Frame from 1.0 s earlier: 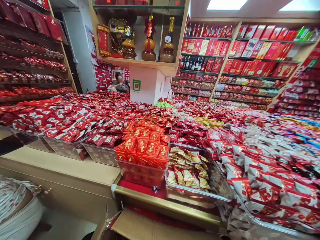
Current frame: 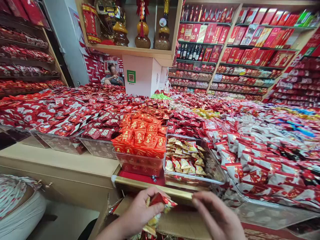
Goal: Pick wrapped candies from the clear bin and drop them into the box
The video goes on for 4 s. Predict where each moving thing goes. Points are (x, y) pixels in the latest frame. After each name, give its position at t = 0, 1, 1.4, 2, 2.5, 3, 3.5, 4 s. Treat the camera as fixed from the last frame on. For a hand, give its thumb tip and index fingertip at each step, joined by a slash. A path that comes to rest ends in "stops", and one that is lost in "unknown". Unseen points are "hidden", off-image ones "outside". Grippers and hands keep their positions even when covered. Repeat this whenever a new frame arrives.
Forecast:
handful of red and gold wrapped candies: (157, 211) (146, 202) stops
left hand: (166, 207)/(167, 203) (154, 194)/(154, 190) (153, 195)/(153, 188) (154, 195)/(155, 190) (153, 195)/(154, 189) (154, 197)/(154, 191) (154, 198)/(154, 193) (155, 197)/(157, 194)
right hand: (192, 201)/(190, 198) (175, 173)/(183, 182) (176, 172)/(178, 178) (172, 179)/(173, 177) (171, 160)/(175, 158) (169, 165)/(172, 165) (172, 173)/(168, 162) (177, 173)/(175, 160)

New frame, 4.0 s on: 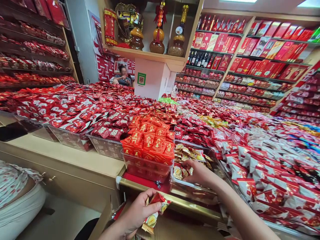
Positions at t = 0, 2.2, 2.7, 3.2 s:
handful of red and gold wrapped candies: (155, 211) (151, 225) (151, 228) (152, 214)
left hand: (164, 204)/(164, 200) (166, 208)/(159, 213) (168, 211)/(163, 213) (162, 199)/(158, 203)

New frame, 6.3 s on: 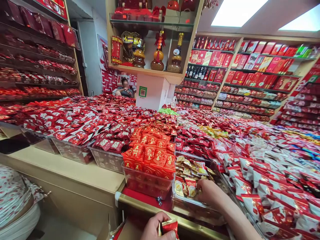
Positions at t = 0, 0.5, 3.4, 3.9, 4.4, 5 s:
handful of red and gold wrapped candies: (161, 230) hidden (160, 231) outside outside (161, 236)
red and gold wrapped candy: (170, 229) hidden (172, 233) (176, 238) hidden hidden
right hand: (200, 198)/(198, 192) (197, 191)/(199, 195) unknown

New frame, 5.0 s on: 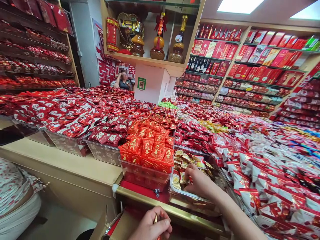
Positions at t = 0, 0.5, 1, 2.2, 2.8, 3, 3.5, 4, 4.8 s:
handful of red and gold wrapped candies: (157, 227) (157, 228) (156, 220) (157, 231) (157, 232) stops
right hand: (188, 191)/(187, 181) (197, 191)/(193, 183) (195, 190)/(191, 181) (178, 184)/(178, 174) (196, 174)/(200, 178) (203, 182)/(204, 178) (203, 194)/(201, 185) (197, 192)/(191, 178) (193, 193)/(189, 177)

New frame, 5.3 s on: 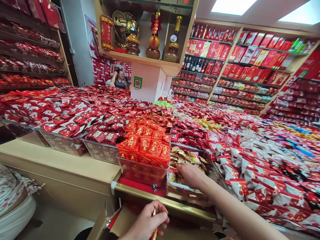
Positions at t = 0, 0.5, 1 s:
right hand: (183, 178)/(179, 174) (180, 183)/(177, 178) (185, 173)/(185, 171)

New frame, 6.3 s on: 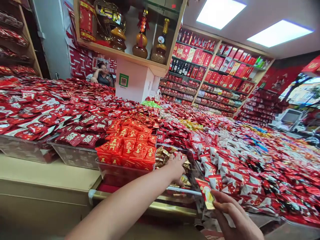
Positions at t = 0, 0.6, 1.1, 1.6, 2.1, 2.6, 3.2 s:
left hand: (184, 188)/(185, 176) (181, 186)/(184, 175) (179, 184)/(183, 173) (182, 177)/(184, 169) (176, 174)/(176, 162) (173, 165)/(175, 160) (170, 172)/(174, 157)
right hand: (215, 210)/(214, 207) (192, 179)/(190, 184) (188, 182)/(184, 182) (184, 178)/(182, 172) (181, 184)/(180, 176) (184, 162)/(182, 160) (183, 163)/(181, 159)

